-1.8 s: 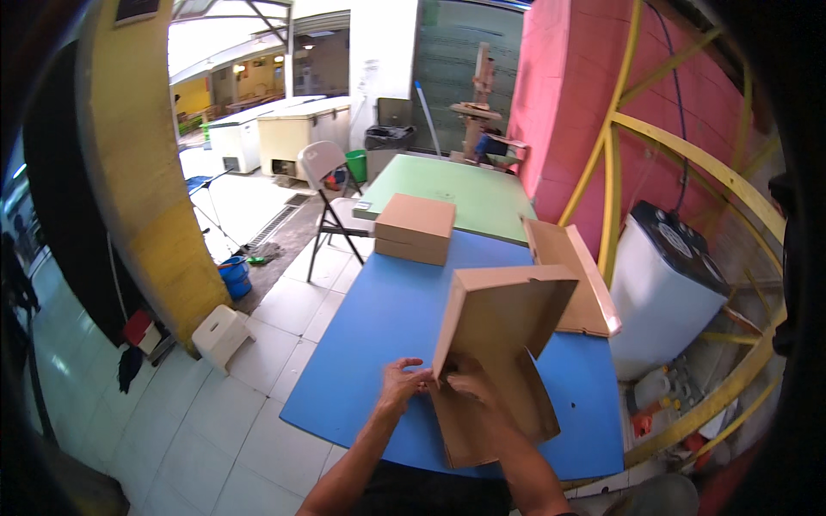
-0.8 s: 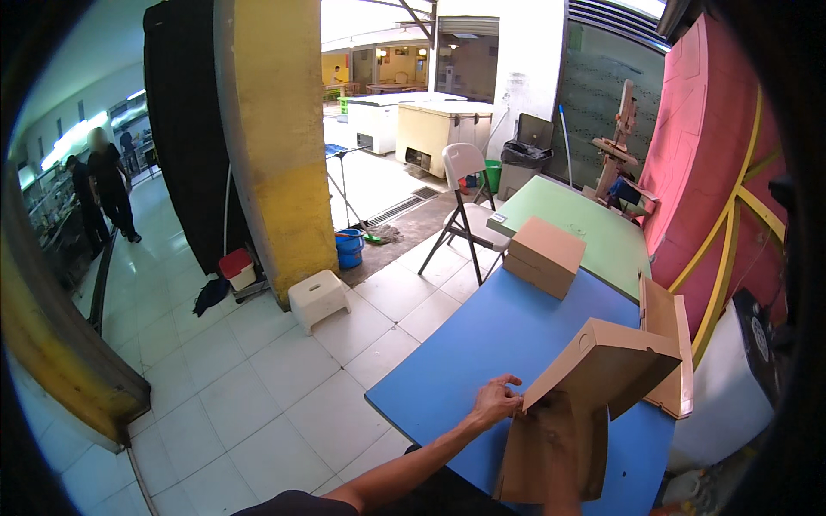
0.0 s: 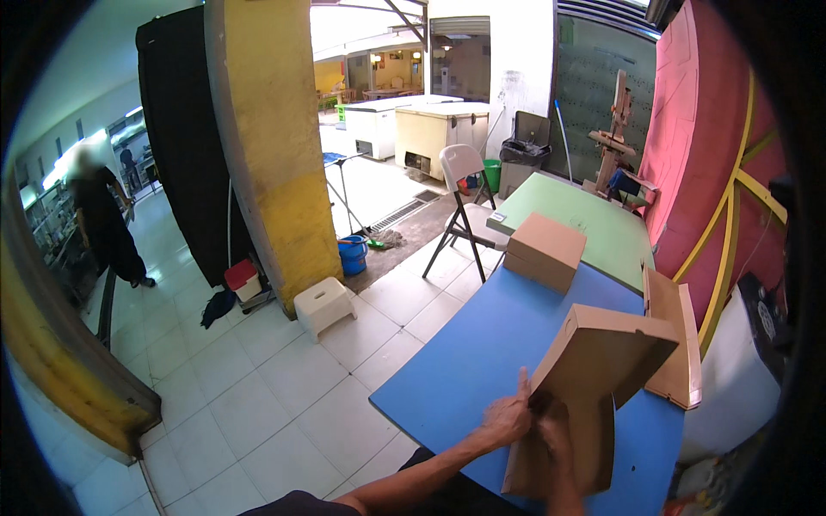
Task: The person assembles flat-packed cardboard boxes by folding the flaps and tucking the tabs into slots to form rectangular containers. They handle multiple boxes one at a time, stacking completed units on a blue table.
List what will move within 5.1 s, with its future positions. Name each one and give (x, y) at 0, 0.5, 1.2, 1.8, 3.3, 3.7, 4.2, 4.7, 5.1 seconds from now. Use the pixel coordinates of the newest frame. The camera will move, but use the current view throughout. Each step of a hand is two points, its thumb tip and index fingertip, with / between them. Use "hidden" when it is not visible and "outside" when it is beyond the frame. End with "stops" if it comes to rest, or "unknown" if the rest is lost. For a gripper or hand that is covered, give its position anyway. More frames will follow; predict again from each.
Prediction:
brown cardboard box: (587, 391) (582, 392) (532, 405) (533, 390) (522, 401) (528, 399) (529, 397) (535, 392) (535, 392)
left hand: (528, 412)/(518, 368) (519, 380)/(532, 358) (476, 451)/(485, 405) (483, 404)/(481, 387) (477, 403)/(469, 386) (481, 408)/(481, 392) (473, 403)/(470, 392) (418, 366)/(415, 361) (412, 367)/(411, 362)
right hand: (529, 411)/(531, 398) (622, 398)/(626, 391) (551, 479)/(581, 442) (554, 459)/(570, 440) (548, 458)/(558, 441) (558, 445)/(572, 429) (549, 458)/(567, 431) (570, 486)/(578, 427) outside/(608, 508)

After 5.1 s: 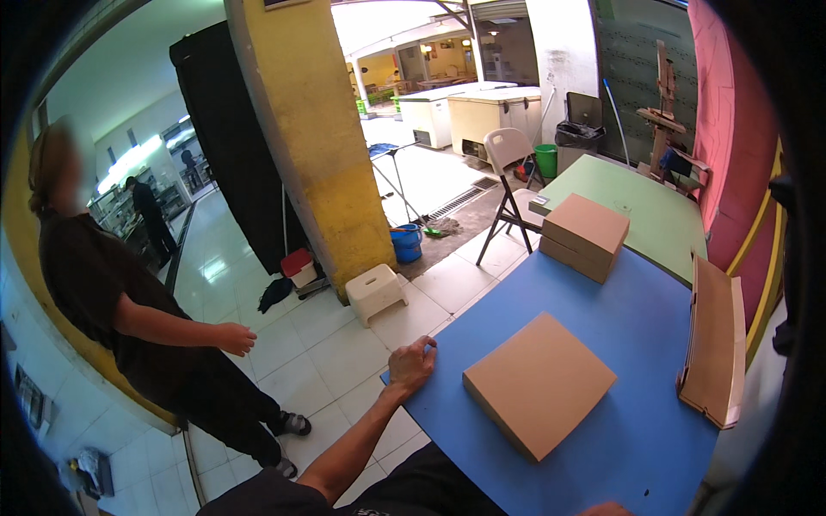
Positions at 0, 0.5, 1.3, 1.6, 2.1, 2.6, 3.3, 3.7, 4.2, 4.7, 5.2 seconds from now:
brown cardboard box: (539, 384) (539, 384) (539, 384) (539, 384) (539, 384) (539, 384) (539, 384) (539, 384) (545, 384) (602, 225) (595, 216)
left hand: (434, 351)/(433, 345) (434, 350)/(433, 344) (437, 349)/(437, 344) (437, 349)/(437, 343) (438, 347)/(441, 341) (427, 351)/(429, 347) (426, 346)/(428, 339) (430, 347)/(431, 341) (506, 372)/(502, 359) (543, 311)/(540, 315) (541, 324)/(540, 325)
right hand: outside outside outside outside (235, 442)/(216, 364) unknown

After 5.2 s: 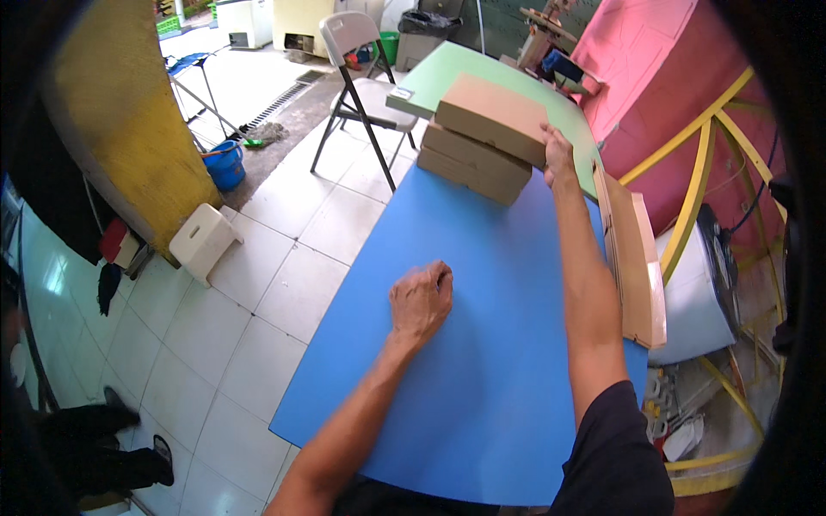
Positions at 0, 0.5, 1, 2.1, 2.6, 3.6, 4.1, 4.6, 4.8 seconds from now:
flat cardboard box blank: (634, 258) (634, 258) (640, 264) hidden (659, 266) (537, 417) (560, 452) hidden outside
left hand: (446, 275)/(443, 275) (442, 274)/(440, 273) (440, 272)/(437, 271) (452, 269)/(453, 269) (446, 267)/(445, 270) (423, 371)/(431, 329) (587, 464)/(650, 393) unknown
right hand: (545, 131)/(538, 124) (515, 130)/(527, 130) (604, 244)/(610, 248) unknown

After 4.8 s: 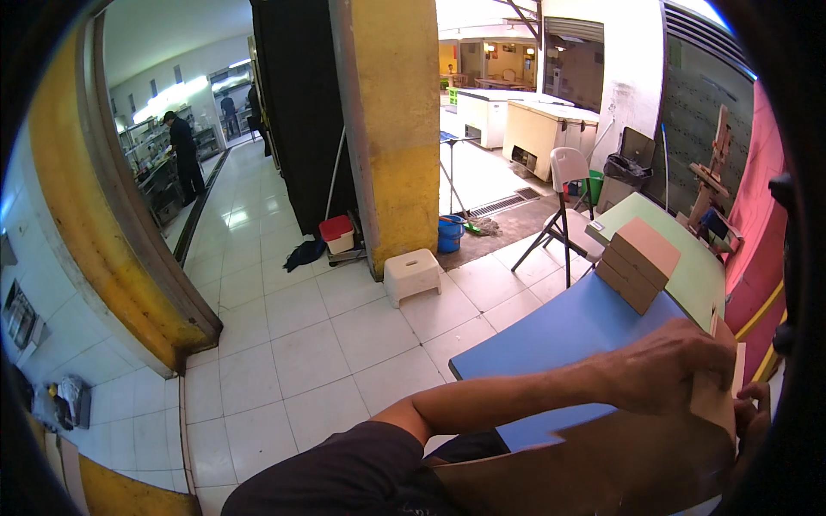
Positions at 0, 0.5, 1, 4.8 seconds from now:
flat cardboard box blank: (619, 458) (605, 463) (634, 453) (642, 418)
left hand: (700, 388)/(715, 383) (726, 389)/(728, 364) (696, 390)/(682, 391) (612, 339)/(621, 364)
right hand: (746, 415)/(738, 406) (728, 405)/(731, 392) (714, 413)/(717, 409) (697, 472)/(724, 451)

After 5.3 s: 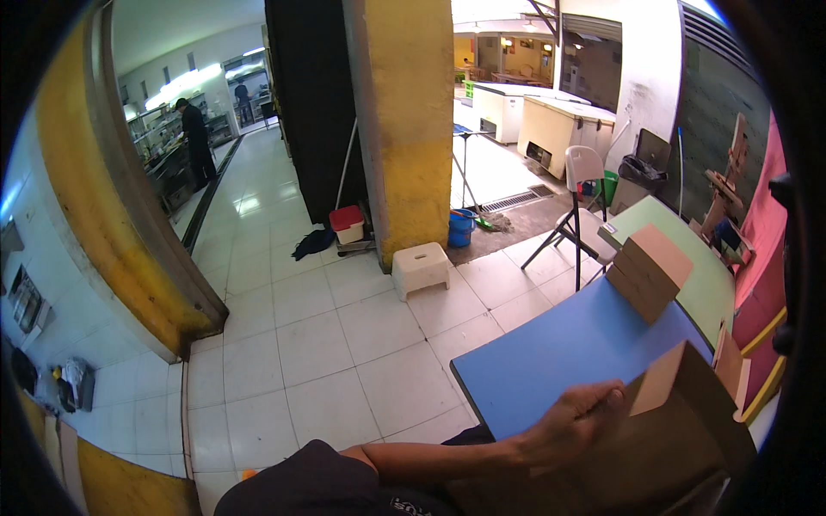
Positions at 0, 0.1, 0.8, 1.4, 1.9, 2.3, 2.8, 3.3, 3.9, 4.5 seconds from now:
flat cardboard box blank: (626, 458) (614, 454) (624, 424) (613, 423) (608, 435) (579, 448) (571, 454) (572, 463) (581, 464) (576, 455)
left hand: (623, 384)/(619, 412) (612, 375)/(609, 403) (598, 365)/(605, 369) (585, 385)/(585, 386) (591, 374)/(590, 389) (578, 389)/(570, 401) (581, 390)/(572, 404) (567, 404)/(559, 425) (552, 425)/(540, 445) (520, 438)/(508, 454)
right hand: (703, 489)/(704, 475) (686, 487)/(686, 476) (682, 444)/(673, 439) (637, 461)/(640, 446) (646, 451)/(649, 448) (655, 463)/(634, 454) (611, 468)/(611, 465) (629, 467)/(616, 466) (615, 494)/(602, 490) (572, 514)/outside

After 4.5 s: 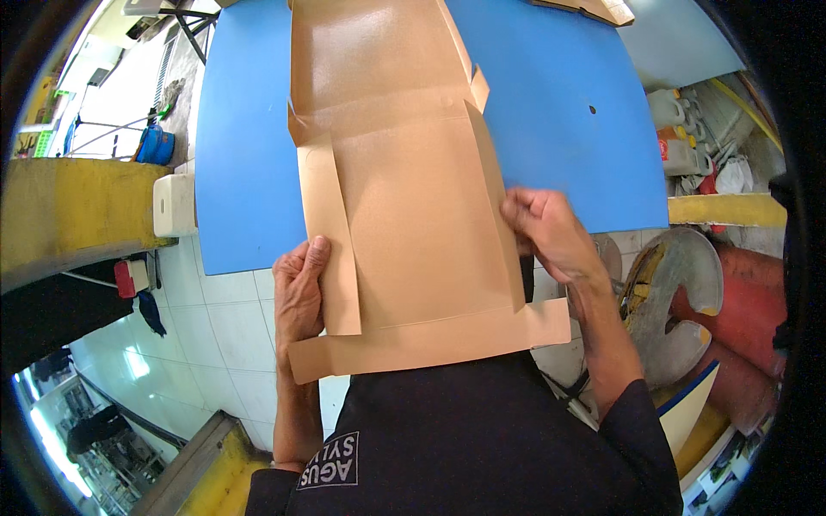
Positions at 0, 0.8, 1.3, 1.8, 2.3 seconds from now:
flat cardboard box blank: (403, 155) (408, 134) (408, 112) (420, 102) (428, 81)
left hand: (323, 235)/(347, 248) (334, 246)/(356, 264) (333, 242)/(358, 258) (358, 258)/(366, 296) (448, 264)/(430, 308)
right hand: (499, 205)/(494, 218) (504, 273)/(489, 231) (536, 195)/(505, 211) (523, 218)/(512, 230) (538, 200)/(530, 171)

